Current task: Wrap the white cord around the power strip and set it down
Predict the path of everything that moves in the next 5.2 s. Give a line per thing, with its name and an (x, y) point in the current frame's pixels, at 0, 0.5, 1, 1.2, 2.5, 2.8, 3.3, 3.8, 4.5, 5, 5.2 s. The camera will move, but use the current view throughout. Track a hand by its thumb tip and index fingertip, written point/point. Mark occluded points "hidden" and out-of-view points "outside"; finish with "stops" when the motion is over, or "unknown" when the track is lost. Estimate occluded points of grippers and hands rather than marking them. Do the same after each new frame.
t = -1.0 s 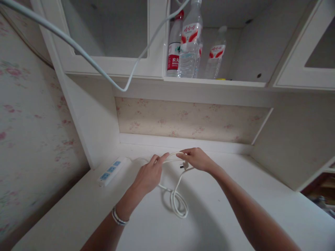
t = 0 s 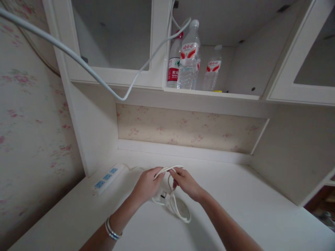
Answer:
white cord with plug: (172, 195) (157, 176) (178, 180) (172, 179) (178, 182) (180, 188) (171, 194) (172, 196) (168, 197) (171, 197) (173, 195)
left hand: (164, 173)/(169, 172) (143, 174)/(135, 176) (141, 169)/(138, 174) (144, 166)/(142, 173) (173, 173)/(177, 173) (178, 183)/(179, 189) (167, 174)/(167, 162) (170, 174)/(174, 168) (167, 171)/(169, 176) (167, 176)/(167, 174) (163, 177)/(160, 181)
right hand: (170, 171)/(167, 177) (220, 168)/(228, 178) (263, 183)/(269, 193) (251, 172)/(253, 180) (183, 164)/(185, 177) (170, 157)/(171, 166) (175, 164)/(173, 169) (178, 181)/(176, 177) (173, 177)/(173, 167) (182, 181)/(173, 159) (185, 181)/(181, 172)

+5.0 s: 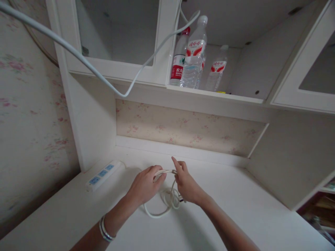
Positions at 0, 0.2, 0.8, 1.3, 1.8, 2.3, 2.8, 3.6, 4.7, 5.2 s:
white cord with plug: (169, 196) (170, 195) (168, 186) (178, 186) (168, 179) (171, 179) (169, 196) (165, 196) (171, 195) (181, 183)
left hand: (165, 175)/(165, 173) (161, 176)/(158, 179) (145, 169)/(137, 177) (140, 169)/(137, 179) (145, 164)/(149, 162) (169, 186)/(171, 178) (168, 179)/(171, 179) (166, 175)/(168, 170) (163, 199)/(159, 195) (149, 180)/(143, 182)
right hand: (180, 180)/(172, 159) (183, 181)/(179, 172) (228, 188)/(233, 198) (241, 181)/(235, 181) (204, 179)/(210, 191) (177, 168)/(178, 182) (167, 162)/(168, 170) (173, 183)/(170, 178) (181, 176)/(184, 184) unknown

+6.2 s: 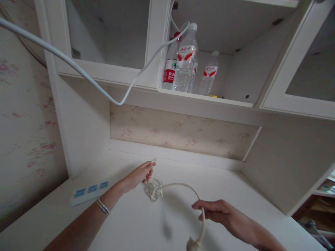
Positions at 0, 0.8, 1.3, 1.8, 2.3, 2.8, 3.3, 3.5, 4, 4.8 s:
white power strip with blue sockets: (92, 191) (107, 197) (107, 197) (107, 197) (107, 197) (96, 186) (90, 185) (91, 190) stops
white cord with plug: (155, 190) (158, 213) (158, 218) (161, 222) (163, 222) (182, 207) (183, 190) (182, 192) (163, 184) (152, 216)
left hand: (153, 166)/(155, 169) (163, 190)/(168, 190) (158, 183)/(160, 171) (159, 181)/(163, 175) (157, 185)/(158, 178) (141, 184)/(134, 186) (141, 173)/(141, 180) (147, 176)/(149, 178) (148, 176)/(152, 178) (144, 181)/(153, 196)
right hand: (206, 214)/(197, 213) (165, 158)/(162, 169) (168, 164)/(166, 171) (169, 193)/(166, 185) (168, 184)/(166, 192) (208, 193)/(219, 205) (209, 208)/(203, 210) (185, 228)/(182, 224) (161, 180)/(162, 194) (153, 187)/(150, 188)

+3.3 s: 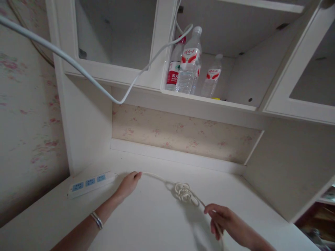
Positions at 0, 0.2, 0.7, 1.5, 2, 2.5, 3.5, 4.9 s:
white power strip with blue sockets: (91, 184) (92, 188) (92, 188) (92, 188) (92, 188) (92, 188) (89, 188) (90, 194)
white cord with plug: (183, 192) (182, 195) (163, 185) (151, 218) (155, 225) (157, 225) (171, 205) (172, 205)
left hand: (142, 174)/(141, 181) (147, 177)/(149, 179) (148, 177)/(152, 179) (144, 182)/(152, 197) (149, 190)/(150, 207) (151, 193)/(152, 198) (143, 182)/(141, 195) (139, 183)/(142, 189)
right hand: (209, 212)/(203, 214) (185, 232)/(182, 227) (161, 181)/(162, 195) (153, 189)/(150, 189) (151, 194)/(145, 190) (157, 195)/(161, 206) (186, 246)/(181, 242) (178, 193)/(181, 209)

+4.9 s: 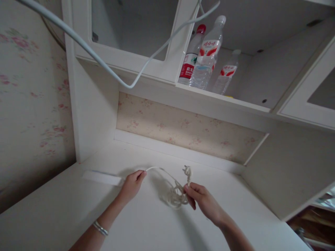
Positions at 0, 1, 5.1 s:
white cord with plug: (177, 195) (154, 197) (155, 177)
left hand: (146, 173)/(147, 178) (148, 176)/(150, 182) (120, 160)/(114, 166)
right hand: (186, 185)/(187, 200) (154, 174)/(151, 178) (164, 183)/(161, 180)

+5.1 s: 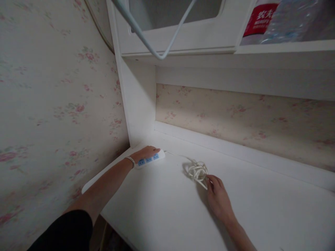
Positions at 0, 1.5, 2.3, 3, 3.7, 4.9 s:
white cord with plug: (197, 172) (190, 164) stops
left hand: (161, 149)/(156, 154) (195, 193)/(190, 200) stops
right hand: (209, 182)/(205, 176) (195, 197)/(194, 204) stops

